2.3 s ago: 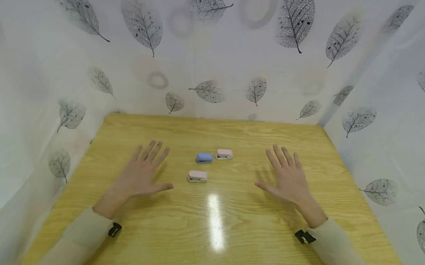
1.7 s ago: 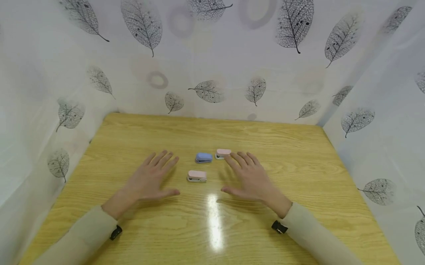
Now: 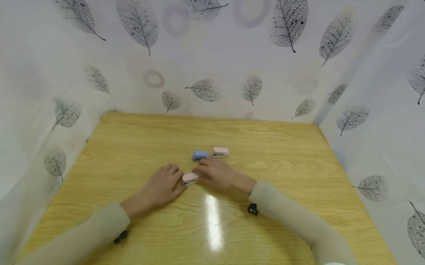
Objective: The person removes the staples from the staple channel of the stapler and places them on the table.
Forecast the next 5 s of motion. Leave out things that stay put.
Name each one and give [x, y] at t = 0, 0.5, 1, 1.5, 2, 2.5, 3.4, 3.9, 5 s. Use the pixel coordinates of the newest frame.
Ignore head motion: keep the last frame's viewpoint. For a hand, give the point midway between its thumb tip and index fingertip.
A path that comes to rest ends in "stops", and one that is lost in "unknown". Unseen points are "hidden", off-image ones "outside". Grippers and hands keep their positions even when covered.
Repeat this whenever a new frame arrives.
small pink stapler: [190, 179] [190, 179] [191, 178] [190, 178] [191, 178] [191, 178] [179, 176] [175, 168] [170, 162]
left hand: [184, 184] [185, 183] [185, 183] [186, 183] [185, 183] [182, 184] [170, 185] [168, 180] [162, 176]
right hand: [194, 177] [190, 177] [188, 180] [190, 178] [194, 174] [197, 173] [185, 165] [180, 157] [179, 150]

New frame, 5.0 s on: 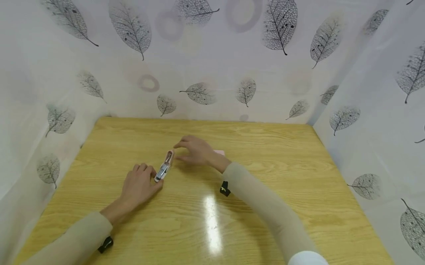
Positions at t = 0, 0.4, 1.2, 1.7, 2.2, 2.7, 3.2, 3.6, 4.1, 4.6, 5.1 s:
right hand: [175, 154] [177, 154] [165, 168] [160, 171] [159, 172] [159, 172] [168, 171] [169, 178] [165, 183] [172, 175] [185, 166]

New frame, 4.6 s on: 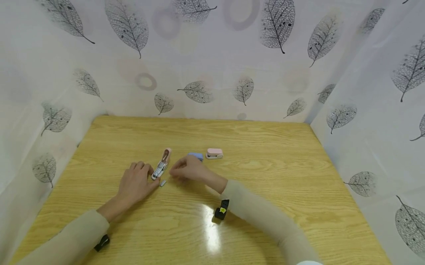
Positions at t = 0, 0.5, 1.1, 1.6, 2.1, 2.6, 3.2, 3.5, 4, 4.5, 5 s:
small blue stapler: [196, 156] [195, 157] [194, 157] [193, 157] [193, 160] [192, 170] [193, 179] stops
left hand: [154, 178] [154, 178] [154, 178] [154, 178] [156, 174] [174, 177] [186, 184] stops
right hand: [170, 173] [183, 165] [192, 157] [194, 157] [194, 161] [194, 170] [195, 178] [194, 181] [193, 184] [192, 184] [196, 182]

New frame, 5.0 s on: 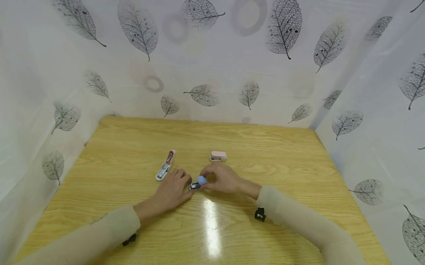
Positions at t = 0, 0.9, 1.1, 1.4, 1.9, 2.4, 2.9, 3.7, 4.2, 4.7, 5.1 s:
small blue stapler: [199, 183] [203, 183] [203, 182] [199, 180] [194, 174] [194, 171] stops
left hand: [191, 188] [191, 189] [190, 190] [188, 189] [185, 185] stops
right hand: [200, 184] [210, 180] [209, 177] [204, 173] [198, 166] [197, 162] [197, 162] [199, 167] [191, 174] [189, 176] [189, 177]

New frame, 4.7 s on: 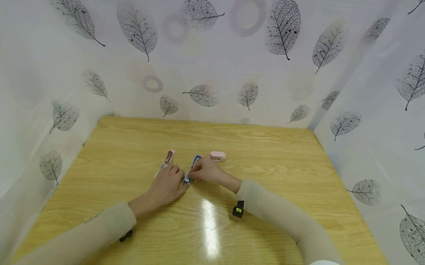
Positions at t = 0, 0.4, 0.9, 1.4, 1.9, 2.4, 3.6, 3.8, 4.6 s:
silver strip of staples: [187, 177] [186, 178] [187, 176] [200, 179] [199, 186] [195, 188] stops
right hand: [188, 176] [188, 177] [189, 177] [202, 177] [200, 184] [197, 186] [219, 155] stops

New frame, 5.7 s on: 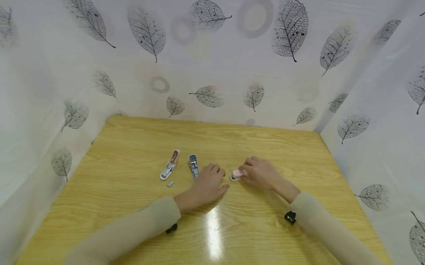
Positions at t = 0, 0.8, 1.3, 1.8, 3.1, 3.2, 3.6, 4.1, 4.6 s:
right hand: [240, 175] [239, 179] [236, 180] [236, 180] [243, 175] [244, 174] [249, 171] [249, 170] [240, 164]

